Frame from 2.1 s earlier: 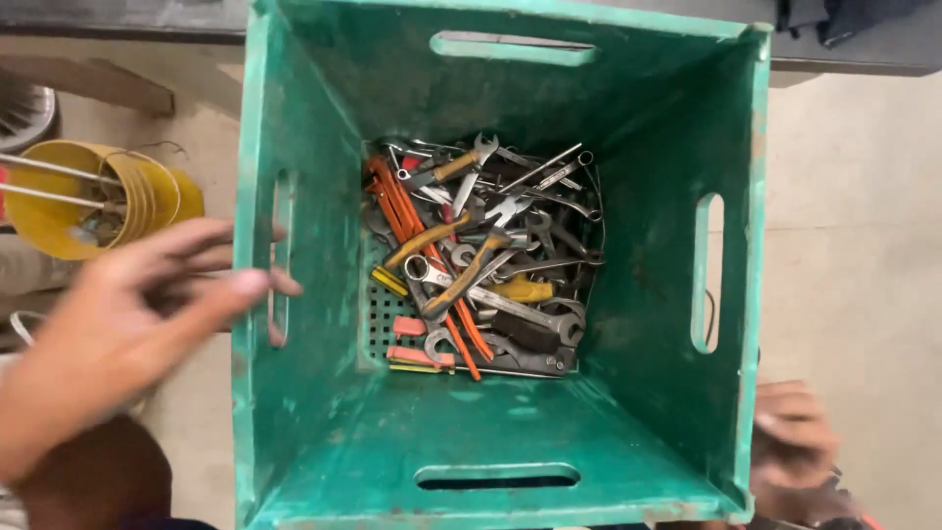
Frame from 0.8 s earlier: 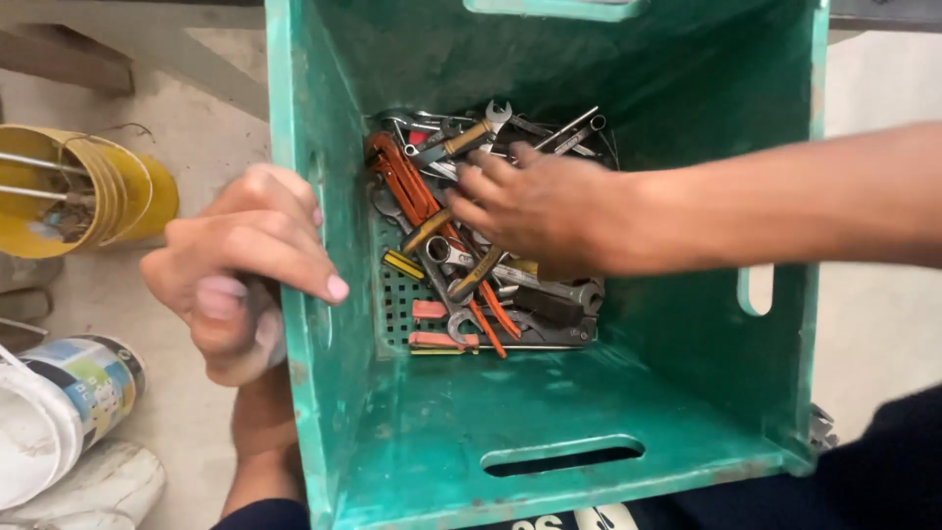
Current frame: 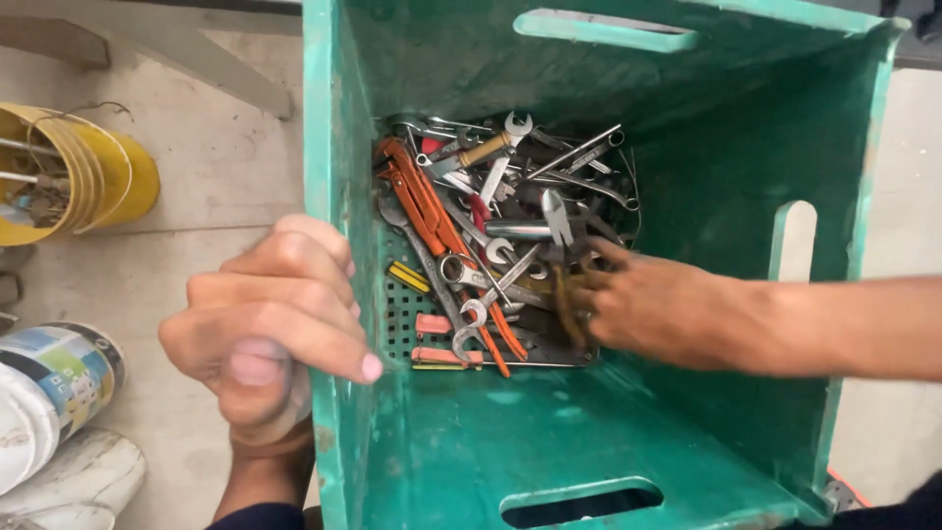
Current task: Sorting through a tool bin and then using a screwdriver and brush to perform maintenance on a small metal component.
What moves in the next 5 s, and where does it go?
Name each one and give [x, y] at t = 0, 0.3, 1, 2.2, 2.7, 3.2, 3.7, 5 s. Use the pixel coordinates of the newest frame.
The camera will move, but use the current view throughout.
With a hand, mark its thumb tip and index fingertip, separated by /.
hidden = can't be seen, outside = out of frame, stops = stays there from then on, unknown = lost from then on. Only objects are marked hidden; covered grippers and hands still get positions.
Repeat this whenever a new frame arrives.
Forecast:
green plastic tool bin: [574, 272] [569, 277] [557, 269] [494, 250] [532, 284] [546, 264] [552, 292] [535, 316]
orange pipe wrench: [445, 247] [445, 247] [456, 248] [576, 342] [549, 294] stops
yellow-handled pliers: [565, 265] [606, 284] stops
large silver combination wrench: [500, 286] [500, 286] [500, 286] [508, 376] [514, 330] stops
tan-handled tool: [477, 153] [477, 153] hidden [625, 270] [589, 274] [589, 274] [589, 274] hidden
left hand: [251, 344]/[363, 370] [221, 347]/[342, 365] [209, 323]/[338, 359] [202, 327]/[330, 369] [262, 291]/[355, 337] [205, 298]/[343, 326] [214, 312]/[344, 346] [245, 298]/[353, 340]
right hand: [627, 319]/[590, 308] [598, 267]/[568, 237] [434, 210]/[398, 196] [617, 350]/[599, 311] [515, 221]/[522, 191] [515, 259]/[503, 177] [602, 232]/[575, 234] [541, 274]/[538, 251]

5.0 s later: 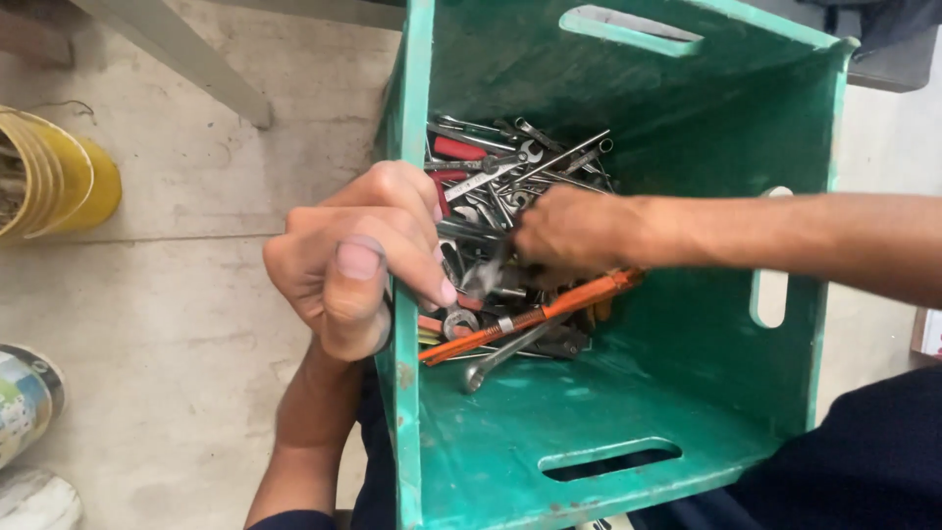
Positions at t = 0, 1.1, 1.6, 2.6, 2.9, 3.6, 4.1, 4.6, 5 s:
green plastic tool bin: [606, 265] [645, 254] [647, 249] [644, 251] [723, 270] outside outside outside hidden
stubby amber and red screwdriver: hidden hidden hidden [530, 192] [559, 180] [913, 247] hidden hidden hidden
left hand: [374, 244]/[438, 295] [368, 241]/[429, 301] [367, 238]/[427, 295] [353, 241]/[418, 294] [348, 262]/[403, 281] [515, 248]/[557, 201] [618, 206]/[612, 222] unknown
right hand: [545, 279]/[542, 259] [543, 188]/[536, 182] [538, 193]/[526, 190] [554, 200]/[548, 177] [591, 211]/[617, 182] [941, 215]/[910, 243] outside/[900, 233] [896, 190]/[769, 203] [107, 345]/[134, 335]

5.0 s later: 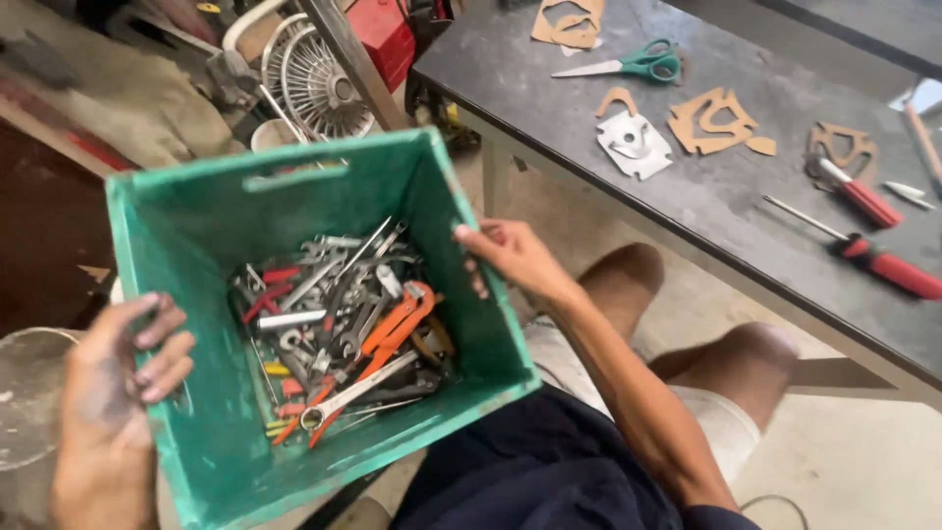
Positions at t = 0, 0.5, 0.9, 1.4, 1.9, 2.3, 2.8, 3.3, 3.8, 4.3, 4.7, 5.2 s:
green plastic tool bin: [321, 324] [319, 291] [387, 299] [391, 283] [400, 291] [452, 208] stops
stubby amber and red screwdriver: hidden hidden hidden hidden hidden [455, 231] [699, 457] [827, 496] [767, 419] [728, 395] [699, 404] [573, 415]
small notched metal plate: [634, 143] [634, 143] [634, 143] [634, 143] [634, 143] [634, 143] [608, 31] [493, 73] [530, 73] [550, 170] [521, 337] [505, 362]
left hand: [147, 303]/[157, 305] [254, 317]/[249, 331] [346, 322]/[343, 328] [363, 345]/[358, 350] [377, 351]/[376, 361] [426, 300]/[415, 309] [656, 74]/[626, 24] [513, 106]/[481, 68] [539, 106]/[544, 61] [618, 199]/[632, 166] [554, 307]/[581, 302] [520, 290]/[559, 332]
right hand: [463, 235]/[454, 246] [403, 269]/[406, 268] [443, 290]/[451, 285] [432, 266]/[440, 258] [419, 251]/[410, 241] [463, 242]/[457, 230] [661, 439]/[673, 431] [806, 462]/[820, 454] [746, 398]/[752, 386] [708, 381]/[708, 371] [721, 403]/[707, 379] [549, 405]/[574, 390]

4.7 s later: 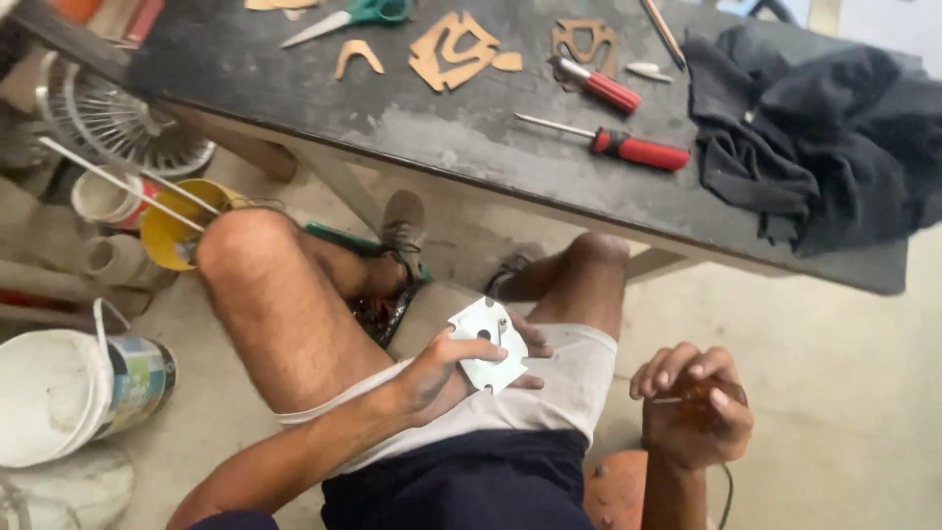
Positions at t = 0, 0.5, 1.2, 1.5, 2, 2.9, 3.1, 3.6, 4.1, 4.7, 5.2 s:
stubby amber and red screwdriver: [692, 400] [561, 474] [495, 498] [492, 494] [492, 492] hidden hidden hidden [477, 435] [476, 433] hidden
small notched metal plate: [489, 344] [463, 395] [424, 452] [421, 452] [420, 449] [422, 468] [444, 430] [440, 414] [420, 418] stops
left hand: [498, 351]/[527, 327] [449, 353]/[511, 388] [407, 445]/[483, 450] [401, 440]/[477, 444] [401, 439]/[474, 441] [420, 483]/[477, 449] [431, 441]/[494, 411] [462, 384]/[495, 382] [451, 365]/[509, 389] [455, 380]/[505, 395] [455, 375]/[495, 360]
right hand: [714, 390]/[691, 371] [530, 470]/[552, 442] [471, 468]/[488, 478] [468, 464]/[485, 473] [471, 461]/[488, 470] [479, 459]/[475, 443] [471, 434]/[477, 422] [453, 421]/[458, 412] [454, 423]/[459, 417] [454, 417]/[459, 415] [450, 405]/[455, 407]

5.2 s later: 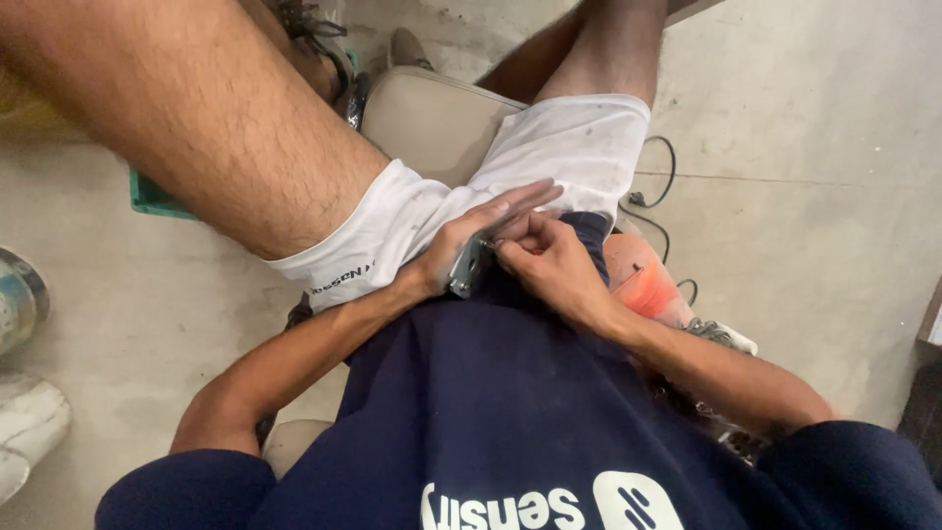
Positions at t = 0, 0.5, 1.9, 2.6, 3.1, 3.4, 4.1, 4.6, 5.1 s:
left hand: [509, 204]/[546, 179] [492, 186]/[529, 171] [469, 164]/[535, 184] [466, 162]/[537, 185] [465, 161]/[536, 185] [469, 161]/[541, 187] stops
right hand: [496, 248]/[499, 249] [478, 252]/[504, 245] [516, 246]/[509, 208] [535, 231]/[526, 206] [530, 233]/[545, 191] [542, 220]/[547, 195] [543, 225]/[552, 205] [547, 226]/[558, 192] [542, 230]/[561, 197]

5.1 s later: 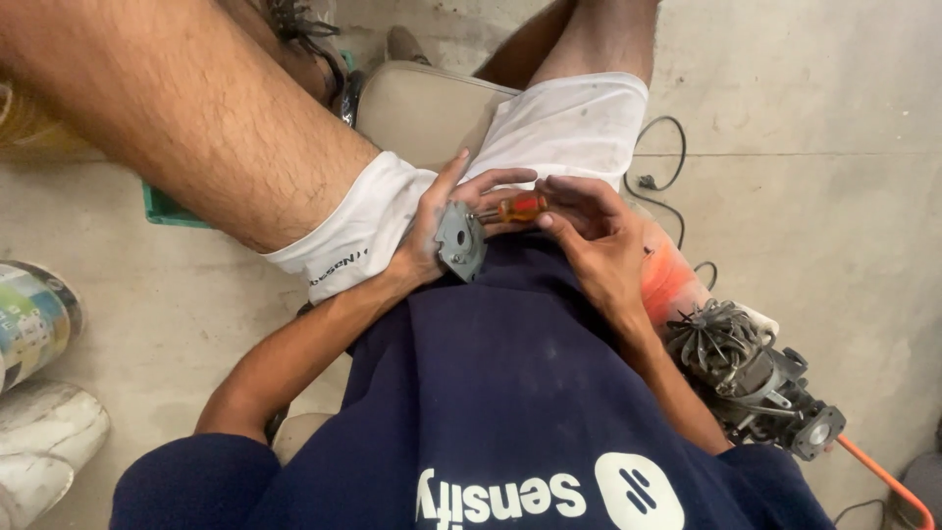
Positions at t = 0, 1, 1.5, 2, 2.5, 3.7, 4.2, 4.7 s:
left hand: [458, 151]/[533, 170] [458, 153]/[532, 171] [460, 149]/[532, 173] [465, 154]/[534, 181] [475, 148]/[547, 172] [464, 143]/[538, 168] [465, 145]/[536, 169] [487, 188]/[506, 190]
right hand: [533, 216]/[551, 181] [531, 219]/[544, 193] [530, 212]/[544, 183] [533, 224]/[538, 198] [545, 215]/[560, 188] [535, 217]/[544, 197] [535, 214]/[544, 188] [547, 208]/[560, 192]

